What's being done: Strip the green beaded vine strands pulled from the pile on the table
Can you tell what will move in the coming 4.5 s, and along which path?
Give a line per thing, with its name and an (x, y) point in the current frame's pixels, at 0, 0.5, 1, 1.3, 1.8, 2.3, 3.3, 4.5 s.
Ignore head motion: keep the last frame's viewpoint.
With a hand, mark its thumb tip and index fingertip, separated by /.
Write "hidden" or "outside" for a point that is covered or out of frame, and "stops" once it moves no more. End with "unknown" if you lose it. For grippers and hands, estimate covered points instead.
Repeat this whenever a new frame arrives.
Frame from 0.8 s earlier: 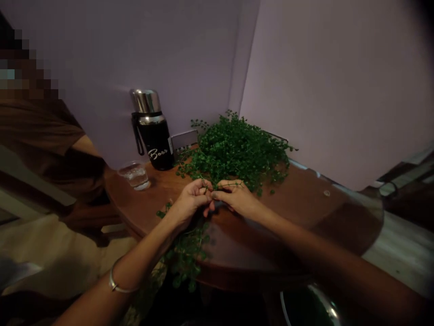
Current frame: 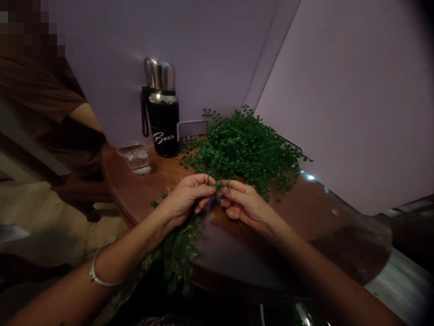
green round-leaved vine sprig: (183, 237) (182, 239) (181, 232) (180, 231) (208, 207) (209, 215) (194, 240) (187, 238)
left hand: (218, 188)/(216, 189) (220, 190)/(214, 190) (208, 175)/(204, 175) (203, 171)/(196, 168) (196, 175)/(204, 166) (223, 191)/(218, 193) (222, 213)/(219, 217) (216, 205)/(214, 206)
right hand: (224, 191)/(221, 187) (227, 189)/(234, 195) (225, 187)/(221, 194) (188, 232)/(201, 237) (224, 193)/(230, 202) (235, 189)/(232, 201) (219, 205)/(220, 210) (223, 199)/(223, 203)

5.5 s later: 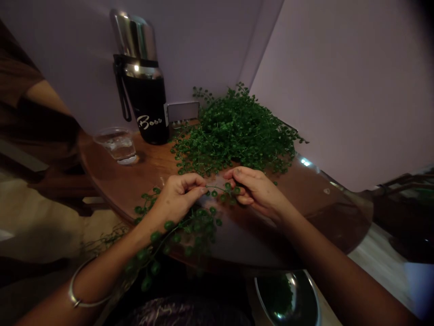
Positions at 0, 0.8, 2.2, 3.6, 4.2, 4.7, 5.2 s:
green round-leaved vine sprig: (184, 225) (181, 222) (181, 225) (175, 221) (181, 226) (178, 228) (183, 224)
left hand: (209, 189)/(206, 194) (204, 185)/(200, 188) (204, 185)/(200, 190) (200, 181)/(196, 186) (208, 187)/(205, 192) (208, 189)/(204, 195) (210, 182)/(203, 183)
right hand: (232, 172)/(228, 178) (241, 162)/(236, 173) (232, 172)/(236, 183) (256, 158)/(258, 165) (210, 191)/(210, 191) (215, 190)/(219, 198) (216, 185)/(216, 186)

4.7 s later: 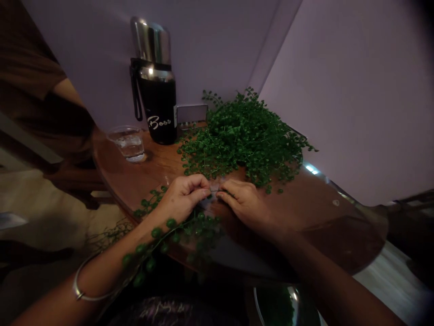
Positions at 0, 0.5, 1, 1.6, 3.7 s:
green round-leaved vine sprig: (179, 228) (184, 225) (188, 229) (186, 232) (222, 217)
left hand: (212, 192)/(207, 197) (214, 185)/(207, 185) (215, 194)/(217, 183) (219, 202)/(223, 187) (244, 174)/(237, 178)
right hand: (218, 193)/(222, 201) (220, 188)/(219, 189) (210, 196)/(209, 199) (212, 196)/(215, 203) (347, 248)/(335, 235)

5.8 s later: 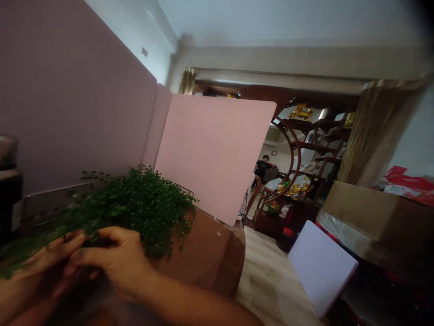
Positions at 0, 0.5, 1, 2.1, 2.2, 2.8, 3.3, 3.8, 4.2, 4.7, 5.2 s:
green round-leaved vine sprig: (58, 237) (53, 243) (111, 262) (81, 270) (76, 281) (80, 260) (102, 259) (79, 270) (60, 271) (71, 264) (67, 261)
right hand: (67, 259)/(76, 249) (76, 268)/(96, 264) (141, 268)/(141, 258) (122, 234)/(127, 240) (121, 235)/(126, 240) (120, 241)/(121, 236) (120, 235)/(128, 239) (119, 241)/(125, 254) (117, 241)/(119, 242) (121, 234)/(127, 244) (122, 239)/(122, 234)

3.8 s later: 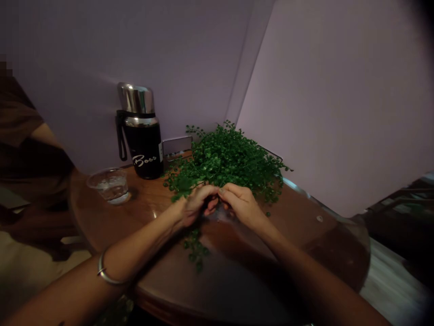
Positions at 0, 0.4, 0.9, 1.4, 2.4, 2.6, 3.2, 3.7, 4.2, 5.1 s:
green round-leaved vine sprig: (195, 204) (185, 199) (190, 197) (188, 194) (181, 191) (180, 191) (194, 197) (182, 191) (184, 194) (185, 195)
left hand: (221, 190)/(218, 204) (209, 181)/(203, 189) (221, 187)/(214, 196) (215, 180)/(211, 191) (200, 170)/(192, 179) (201, 170)/(197, 179) (210, 181)/(201, 192) (201, 174)/(193, 182) (213, 178)/(206, 190) (222, 188)/(211, 197)
right hand: (220, 191)/(225, 205) (219, 192)/(219, 192) (221, 186)/(225, 196) (224, 191)/(222, 186) (197, 226)/(205, 238) (209, 205)/(210, 207) (204, 203)/(210, 214) (184, 262)/(192, 273) (226, 180)/(229, 191) (228, 176)/(235, 188)

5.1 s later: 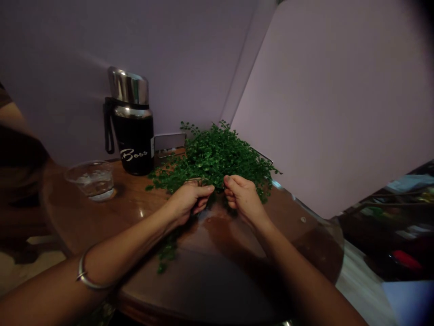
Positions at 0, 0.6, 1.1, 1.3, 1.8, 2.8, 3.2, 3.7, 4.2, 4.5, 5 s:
green round-leaved vine sprig: (178, 194) (178, 198) (181, 199) (183, 199) (183, 202) (181, 204) (185, 202) (185, 199) (187, 197) (186, 196) (183, 199)
left hand: (216, 188)/(205, 197) (219, 192)/(212, 200) (221, 199)/(210, 199) (213, 185)/(204, 189) (197, 172)/(194, 179) (210, 188)/(206, 185) (210, 186)/(206, 186) (213, 182)/(213, 184) (221, 198)/(218, 197) (215, 185)/(210, 192) (212, 182)/(205, 190)
right hand: (223, 176)/(229, 188) (242, 171)/(239, 174) (216, 192)/(225, 198) (217, 194)/(222, 200) (211, 199)/(212, 202) (214, 193)/(214, 199) (243, 171)/(244, 177) (230, 177)/(226, 183) (222, 184)/(226, 195) (218, 190)/(224, 200) (229, 182)/(230, 183)

